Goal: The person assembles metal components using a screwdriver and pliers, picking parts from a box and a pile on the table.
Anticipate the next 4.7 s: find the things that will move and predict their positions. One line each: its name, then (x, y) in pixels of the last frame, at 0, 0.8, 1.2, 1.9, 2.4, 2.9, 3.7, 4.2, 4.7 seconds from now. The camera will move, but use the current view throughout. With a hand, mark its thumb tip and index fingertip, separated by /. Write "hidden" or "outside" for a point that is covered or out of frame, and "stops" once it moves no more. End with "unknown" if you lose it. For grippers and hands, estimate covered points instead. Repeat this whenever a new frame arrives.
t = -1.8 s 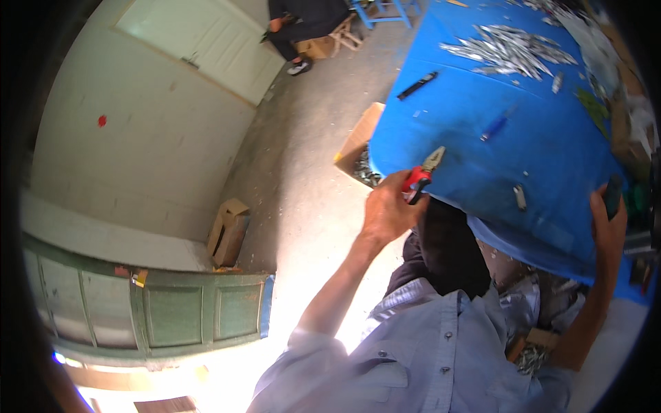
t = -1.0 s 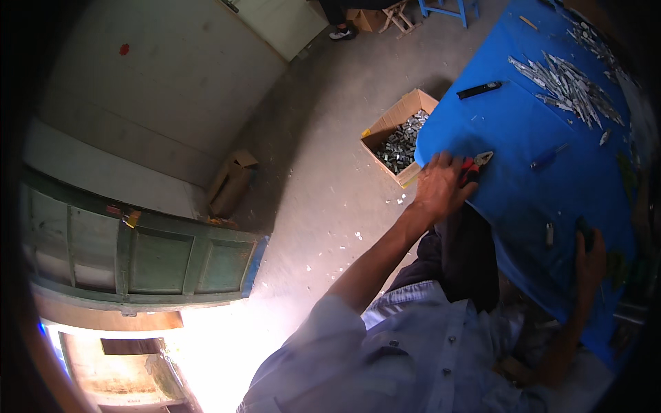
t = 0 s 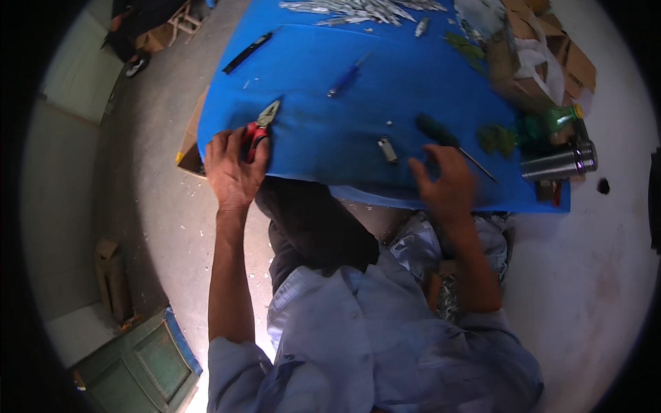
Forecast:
silver metal lock cylinder: (387, 151) (403, 164) (412, 168) (432, 170) (440, 181) (432, 189) (400, 209) (395, 217) (395, 222)
tiny metal piece: (389, 123) (389, 123) (389, 123) (389, 123) (385, 122) (395, 188) (391, 205) hidden hidden
left hand: (261, 141)/(246, 127) (261, 145)/(240, 129) (289, 137)/(276, 119) (380, 126)/(376, 122) (377, 120)/(371, 120) (384, 188)/(381, 193) (388, 210)/(387, 210) (384, 213)/(383, 216) (358, 205)/(376, 207)
right hand: (412, 163)/(427, 150) (407, 177)/(411, 163) (412, 182)/(422, 167) (432, 184)/(437, 170) (454, 184)/(436, 167) (444, 189)/(429, 179) (405, 209)/(399, 205) (397, 217)/(391, 213) (387, 231)/(393, 208)

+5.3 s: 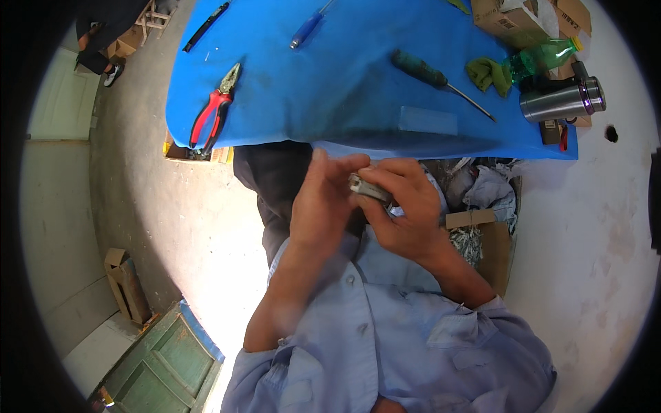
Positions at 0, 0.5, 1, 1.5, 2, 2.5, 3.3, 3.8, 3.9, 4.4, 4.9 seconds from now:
green-handled screwdriver: (440, 81) (440, 81) (440, 81) (440, 81) (440, 81) (440, 81) (393, 138) (380, 171) (378, 172) (382, 176) (367, 178)
silver metal lock cylinder: (368, 188) (363, 185) (381, 166) (366, 193) (379, 183) (393, 173) (453, 153) (447, 152) (446, 152) (442, 155) (436, 154)
left hand: (310, 152)/(362, 159) (307, 157)/(355, 162) (296, 157)/(340, 157) (224, 107)/(233, 89) (441, 159)/(428, 127) (335, 73)/(321, 60) (339, 162)/(339, 134) (320, 200)/(334, 169) (318, 202)/(333, 172) (323, 208)/(337, 180) (301, 209)/(318, 178)
right hand: (362, 197)/(364, 174) (360, 194)/(360, 172) (383, 175)/(380, 158) (367, 198)/(365, 190) (369, 198)/(365, 190) (386, 178)/(380, 171) (454, 157)/(449, 140) (446, 158)/(443, 137) (444, 160)/(442, 137) (438, 162)/(439, 140) (431, 162)/(434, 141)

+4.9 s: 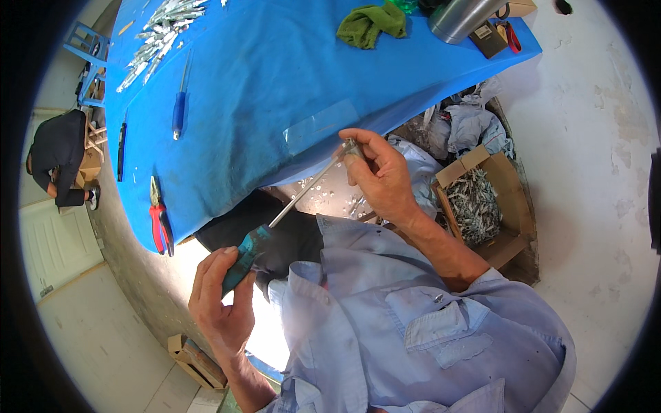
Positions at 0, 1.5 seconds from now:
green-handled screwdriver: (270, 228) (289, 222)
left hand: (240, 274)/(231, 251) (271, 264)/(256, 244)
right hand: (349, 160)/(342, 136) (403, 135)/(395, 129)

